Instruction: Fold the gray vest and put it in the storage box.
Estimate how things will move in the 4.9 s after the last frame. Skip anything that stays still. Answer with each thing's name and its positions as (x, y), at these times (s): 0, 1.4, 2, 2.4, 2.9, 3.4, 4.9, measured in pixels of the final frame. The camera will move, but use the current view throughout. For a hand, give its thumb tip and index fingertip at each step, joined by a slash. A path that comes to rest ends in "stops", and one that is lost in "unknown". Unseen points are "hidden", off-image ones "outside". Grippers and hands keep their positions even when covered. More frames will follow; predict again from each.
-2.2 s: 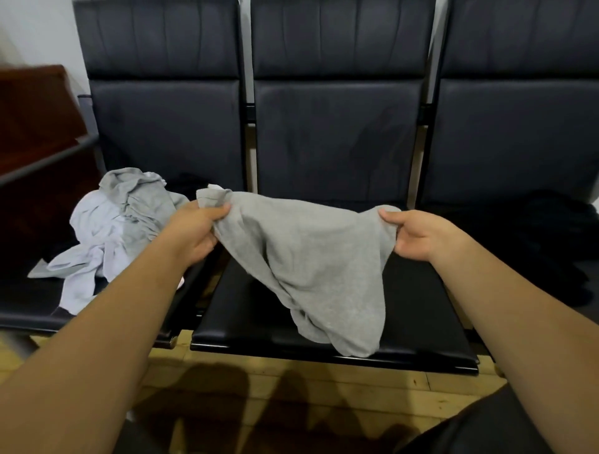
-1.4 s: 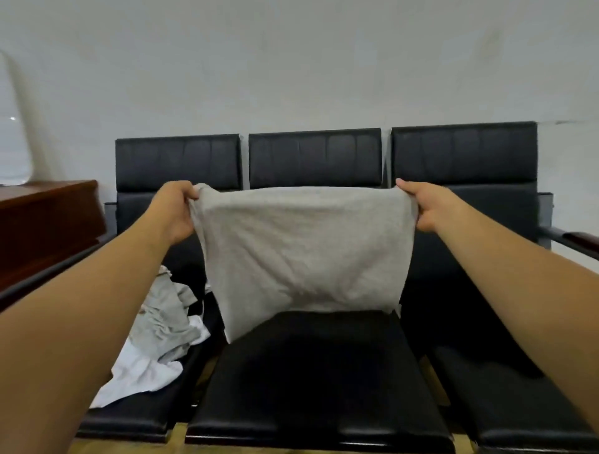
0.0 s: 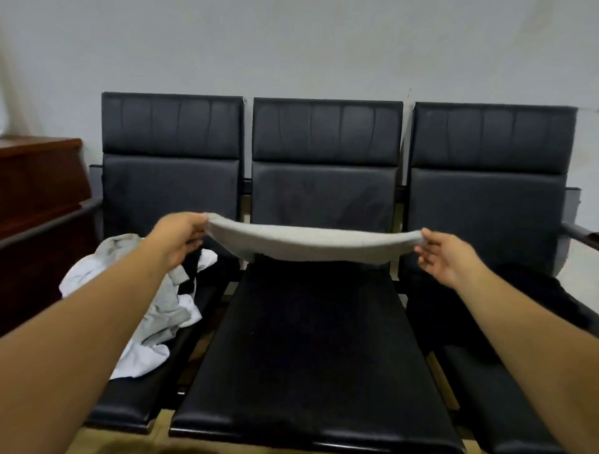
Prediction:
gray vest: (314, 244) (313, 359) (310, 367) (308, 367) (303, 366) (303, 365) (313, 375)
left hand: (207, 220)/(215, 219) (291, 402)/(267, 348) (285, 328)/(277, 331) (293, 314)/(296, 308) (293, 319)/(292, 307) (284, 302)/(280, 309) (287, 313)/(291, 309)
right hand: (419, 234)/(416, 237) (346, 375)/(352, 347) (328, 360)/(335, 341) (297, 317)/(304, 315) (302, 306)/(296, 311) (297, 298)/(293, 301) (338, 321)/(344, 312)

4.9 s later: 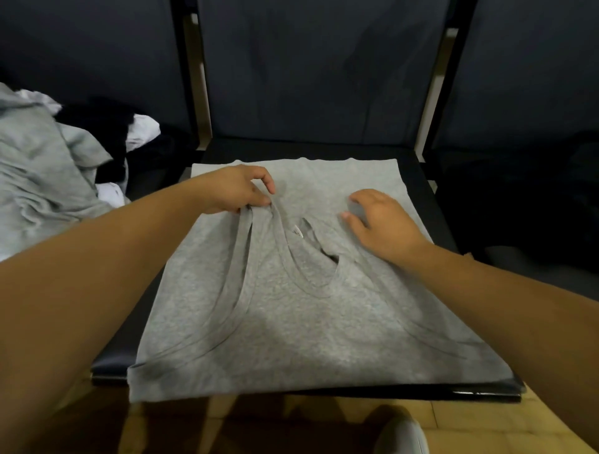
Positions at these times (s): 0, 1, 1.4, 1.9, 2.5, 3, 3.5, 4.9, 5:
gray vest: (307, 279) (308, 281) (308, 281) (304, 267) (307, 236) (313, 293) (309, 295) (297, 288) (287, 288)
left hand: (268, 203)/(274, 198) (257, 187)/(249, 183) (229, 165)/(210, 153) (228, 146)/(214, 152) (206, 80)/(198, 78) (163, 227)/(142, 220) (127, 309)/(111, 307) (173, 259)/(166, 255) (162, 252)/(160, 249)
right hand: (344, 214)/(352, 201) (358, 183)/(354, 186) (374, 162)/(379, 151) (387, 151)/(397, 153) (418, 106)/(425, 103) (457, 237)/(474, 234) (494, 304)/(485, 302) (268, 315)/(277, 268) (244, 313)/(259, 265)

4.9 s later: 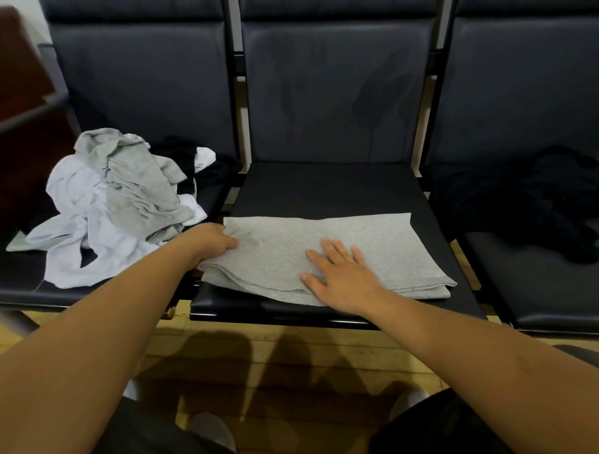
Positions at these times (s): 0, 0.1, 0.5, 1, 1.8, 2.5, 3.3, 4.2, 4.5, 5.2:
gray vest: (323, 257) (317, 256) (295, 263) (316, 267) (290, 236) (33, 357) (129, 452) (129, 452) (129, 452) hidden
gray vest: (136, 184) (136, 184) (136, 184) (136, 184) (136, 184) (136, 184) (136, 184) (79, 178) (72, 174) (167, 162)
left hand: (239, 239)/(231, 239) (234, 232)/(229, 233) (301, 212)/(299, 208) (289, 225)/(287, 229) (254, 198)/(256, 205) outside outside (102, 247)/(103, 234) (93, 225)/(97, 238) (202, 134)/(210, 133)
right hand: (304, 273)/(308, 247) (288, 272)/(295, 245) (306, 211)/(286, 233) (348, 253)/(350, 253) (306, 211)/(308, 210) outside (4, 412)/(8, 410) (133, 203)/(136, 202) (120, 157)/(117, 159) (209, 120)/(214, 132)

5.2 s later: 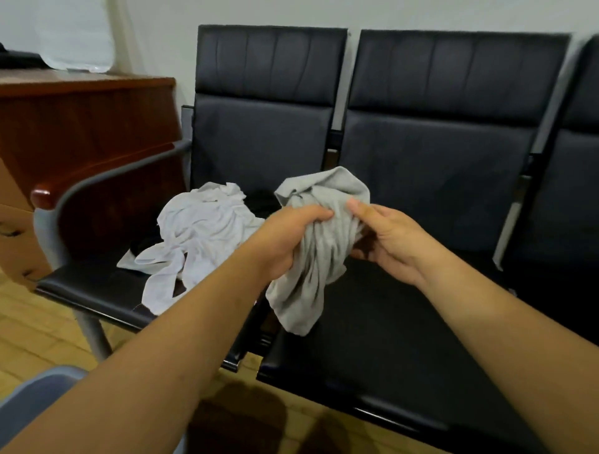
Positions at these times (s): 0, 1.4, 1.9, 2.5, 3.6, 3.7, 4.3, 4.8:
gray vest: (316, 243) (449, 318) (432, 326) (422, 304) (399, 317) (391, 327) (385, 362) (384, 360)
left hand: (329, 213)/(329, 208) (416, 305)/(408, 305) (458, 283)/(452, 284) (388, 293)/(384, 290) (386, 289)/(383, 291) (363, 298)/(356, 297) (334, 317)/(312, 312) (323, 277)/(321, 285)
right hand: (345, 206)/(336, 211) (496, 237)/(489, 242) (469, 256)/(462, 261) (523, 237)/(509, 234) (454, 194)/(453, 168) (409, 244)/(431, 194) (454, 326)/(465, 320) (475, 323)/(479, 323)

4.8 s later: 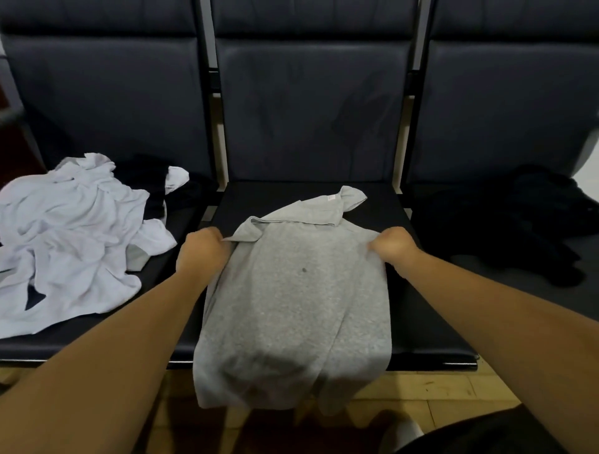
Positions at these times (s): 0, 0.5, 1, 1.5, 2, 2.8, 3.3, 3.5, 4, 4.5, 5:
gray vest: (298, 304) (307, 305) (325, 291) (314, 241) (300, 107) (308, 240) (306, 251) (309, 268) (299, 242) (292, 247) (293, 244)
left hand: (216, 240)/(215, 250) (221, 220)/(230, 228) (197, 165)/(208, 173) (175, 70)/(183, 73) outside (170, 207)/(177, 221) (192, 234)/(198, 246) (196, 236)/(198, 251) (185, 199)/(189, 210) (201, 210)/(201, 218) (242, 219)/(237, 212)
right hand: (370, 248)/(374, 247) (390, 202)/(378, 207) (428, 162)/(412, 164) (450, 84)/(450, 89) outside (434, 197)/(428, 200) (422, 227)/(408, 231) (421, 236)/(413, 238) (391, 174)/(387, 174) (364, 190)/(365, 195) (332, 206)/(335, 195)

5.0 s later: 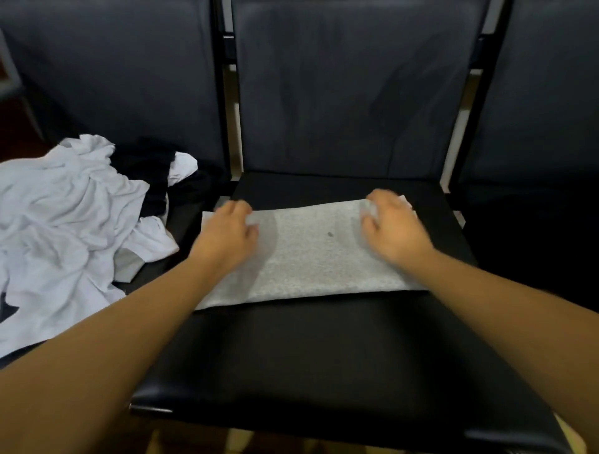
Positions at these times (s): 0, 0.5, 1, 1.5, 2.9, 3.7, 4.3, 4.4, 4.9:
gray vest: (314, 255) (326, 304) (329, 313) (324, 312) (323, 329) (326, 333) (257, 274) (223, 272) outside
left hand: (253, 223)/(248, 213) (284, 329)/(279, 273) (223, 294)/(181, 280) (218, 299)/(218, 303) (286, 286)/(280, 290) (290, 305)/(275, 294) (177, 217)/(215, 211) (133, 216)/(166, 217) outside
right hand: (366, 211)/(371, 197) (369, 315)/(373, 277) (365, 323)/(380, 282) (382, 316)/(380, 281) (361, 289)/(356, 289) (391, 377)/(405, 365) (306, 234)/(290, 241) (266, 219)/(263, 215) outside

